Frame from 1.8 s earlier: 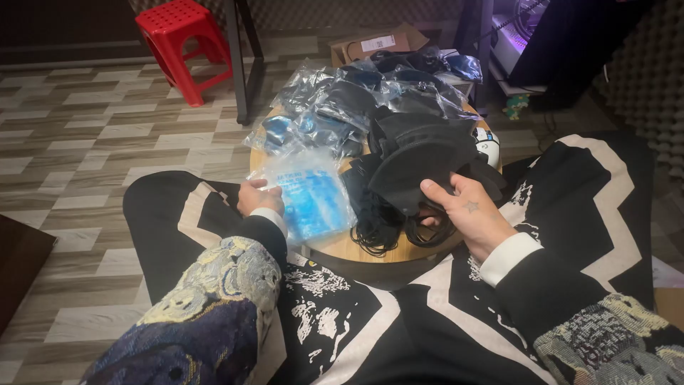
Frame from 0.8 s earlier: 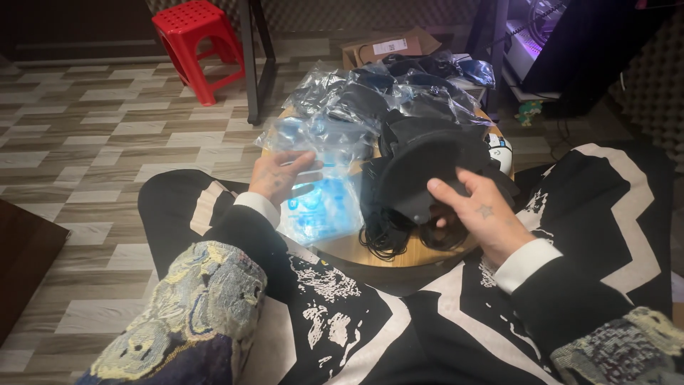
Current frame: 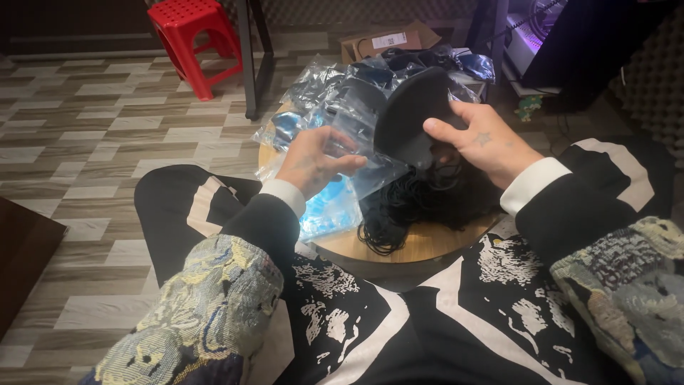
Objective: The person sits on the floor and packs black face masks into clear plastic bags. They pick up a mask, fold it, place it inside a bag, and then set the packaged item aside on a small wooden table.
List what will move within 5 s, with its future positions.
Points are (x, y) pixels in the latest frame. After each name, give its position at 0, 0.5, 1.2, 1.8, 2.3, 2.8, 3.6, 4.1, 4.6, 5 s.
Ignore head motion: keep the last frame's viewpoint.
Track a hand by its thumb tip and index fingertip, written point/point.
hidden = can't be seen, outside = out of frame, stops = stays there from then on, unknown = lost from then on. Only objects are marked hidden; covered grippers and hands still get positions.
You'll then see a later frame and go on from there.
stack of black face masks: (411, 115) (389, 159) (386, 188) (391, 180) (364, 153) (397, 142) (662, 56) hidden hidden hidden
clear plastic bag: (361, 152) (374, 172) (403, 180) (398, 177) (366, 146) (395, 132) (643, 51) hidden hidden hidden
left hand: (368, 164)/(354, 148) (393, 165)/(381, 150) (392, 146)/(365, 104) (395, 165)/(382, 150) (352, 142)/(334, 138) (365, 149)/(363, 143) (386, 179)/(379, 176) (389, 182)/(382, 182) stops
right hand: (417, 123)/(421, 117) (404, 161)/(402, 152) (405, 186)/(414, 190) (403, 177)/(408, 176) (453, 161)/(448, 165) (424, 177)/(422, 176) (623, 60)/(637, 60) unknown

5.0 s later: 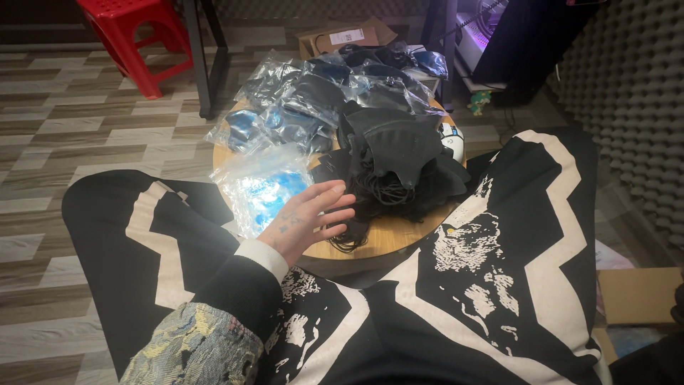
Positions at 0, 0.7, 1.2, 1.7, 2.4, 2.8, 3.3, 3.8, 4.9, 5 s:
black face mask: (402, 142) (402, 142) (402, 142) (402, 142) (402, 142) (393, 148) (400, 146) (340, 216) (336, 211) (337, 210)
left hand: (346, 186)/(342, 186) (346, 188)/(341, 189) (346, 191)/(342, 191) (341, 193)/(337, 194) (331, 203)/(332, 200) (334, 203)/(334, 202) (342, 191)/(339, 190) (352, 186)/(346, 188) (342, 198)/(338, 198) (341, 198)/(339, 197)
right hand: (636, 144)/(640, 140) (597, 161)/(598, 153) (569, 183)/(568, 175) unknown

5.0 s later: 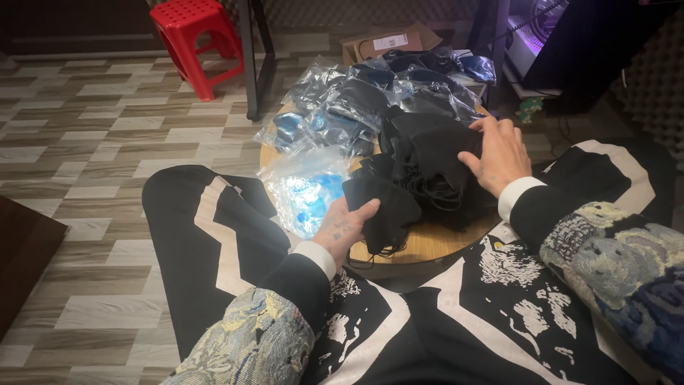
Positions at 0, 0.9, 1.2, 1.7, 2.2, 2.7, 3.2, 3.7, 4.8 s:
black face mask: (442, 145) (379, 214) (385, 209) (390, 214) (392, 209) (393, 216) (376, 208) (379, 201) (375, 202)
black face mask: hidden (446, 146) (446, 146) (446, 146) (446, 146) (446, 146) (446, 146) (446, 146) (461, 150)
left hand: (384, 198)/(380, 197) (370, 185)/(364, 192) (382, 184)/(383, 195) (380, 177)/(371, 198) (355, 164)/(374, 158) (397, 184)/(392, 196) (365, 187)/(355, 200) stops
right hand: (464, 157)/(475, 129) (405, 199)/(399, 192) (409, 196)/(413, 189) (410, 198)/(413, 189) (415, 192)/(405, 199) (408, 195)/(401, 201) (426, 189)/(421, 188) (459, 152)/(468, 132) (489, 126)/(488, 123)

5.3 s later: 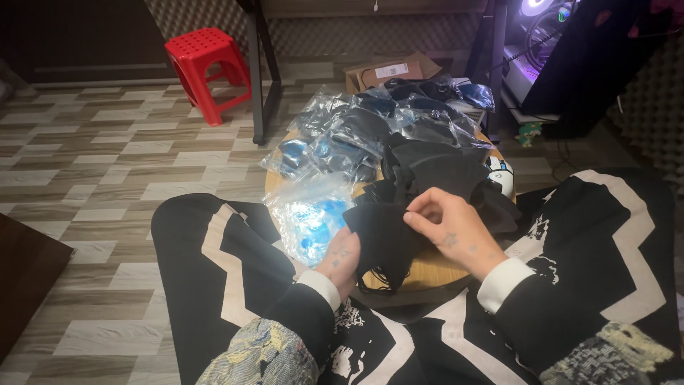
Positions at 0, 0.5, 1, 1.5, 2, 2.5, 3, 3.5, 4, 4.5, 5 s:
black face mask: (447, 172) (447, 172) (447, 172) (447, 172) (447, 172) (447, 172) (445, 173) (456, 177) (386, 238) (392, 242) (394, 241)
left hand: (391, 223)/(387, 222) (382, 192)/(374, 220) (352, 192)/(383, 190) (372, 210)/(372, 221) (362, 210)/(359, 225) (364, 210)/(360, 223) (364, 212)/(360, 226) (354, 210)/(358, 219) (374, 201)/(375, 213) (370, 185)/(374, 214) (355, 192)/(384, 189)
right hand: (409, 218)/(408, 212) (413, 218)/(417, 211) (412, 217)/(404, 225) (415, 215)/(411, 214) (452, 187)/(459, 169) (455, 193)/(472, 158) (471, 167)/(478, 156) (490, 151)/(480, 149) (419, 224)/(419, 216) (422, 224)/(424, 219) (421, 221)/(410, 230)

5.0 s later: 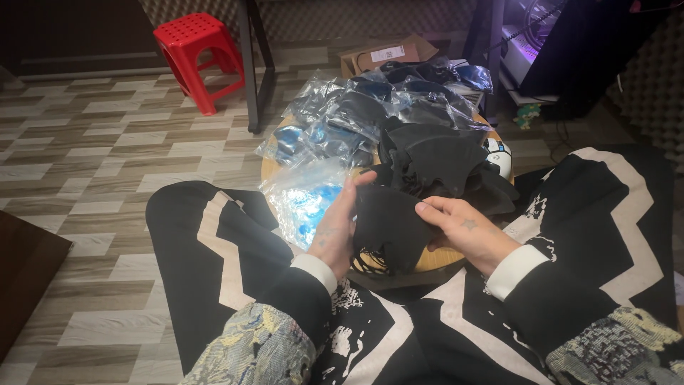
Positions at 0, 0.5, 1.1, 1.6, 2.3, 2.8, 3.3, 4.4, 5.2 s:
black face mask: (445, 157) (445, 157) (445, 157) (445, 157) (441, 161) (462, 159) (383, 223) (388, 222) (379, 222)
left hand: (350, 176)/(380, 173) (361, 179)/(387, 178) (367, 201)/(363, 214) (369, 200)/(361, 213) (370, 201)/(362, 214) (358, 203)/(363, 214) (381, 200)/(376, 209) (355, 178)/(386, 176) (366, 203)/(364, 212)
right hand: (418, 205)/(408, 214) (416, 203)/(405, 212) (423, 209)/(421, 205) (461, 167)/(469, 149) (472, 154)/(478, 144) (497, 136)/(492, 133) (413, 208)/(414, 201) (413, 205)/(403, 216) (433, 196)/(433, 192)

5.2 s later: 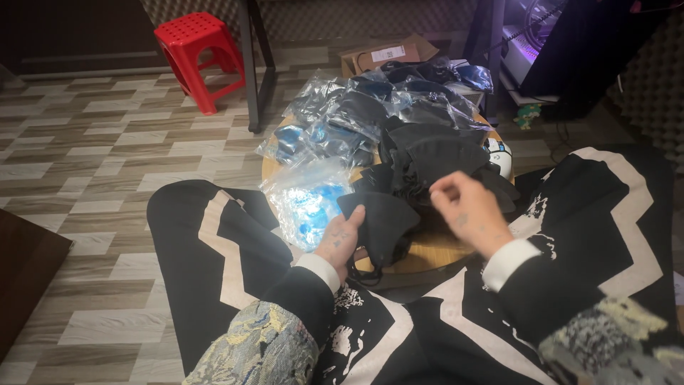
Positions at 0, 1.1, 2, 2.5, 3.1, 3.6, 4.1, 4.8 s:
black face mask: (446, 155) (446, 158) (384, 215) (391, 218) (389, 217) (393, 221) (383, 215) (382, 217)
left hand: (367, 202)/(365, 212) (368, 203)/(367, 212) (383, 189)/(382, 199) (371, 179)/(376, 206) (360, 175)/(383, 169) (393, 191)/(391, 204) (368, 196)/(367, 208) (370, 198)/(369, 205)
right hand: (434, 196)/(434, 191) (471, 152)/(480, 138) (410, 199)/(412, 191) (417, 202)/(419, 192) (413, 200)/(404, 207) (410, 200)/(406, 204) (455, 164)/(461, 153) (466, 159)/(478, 141)

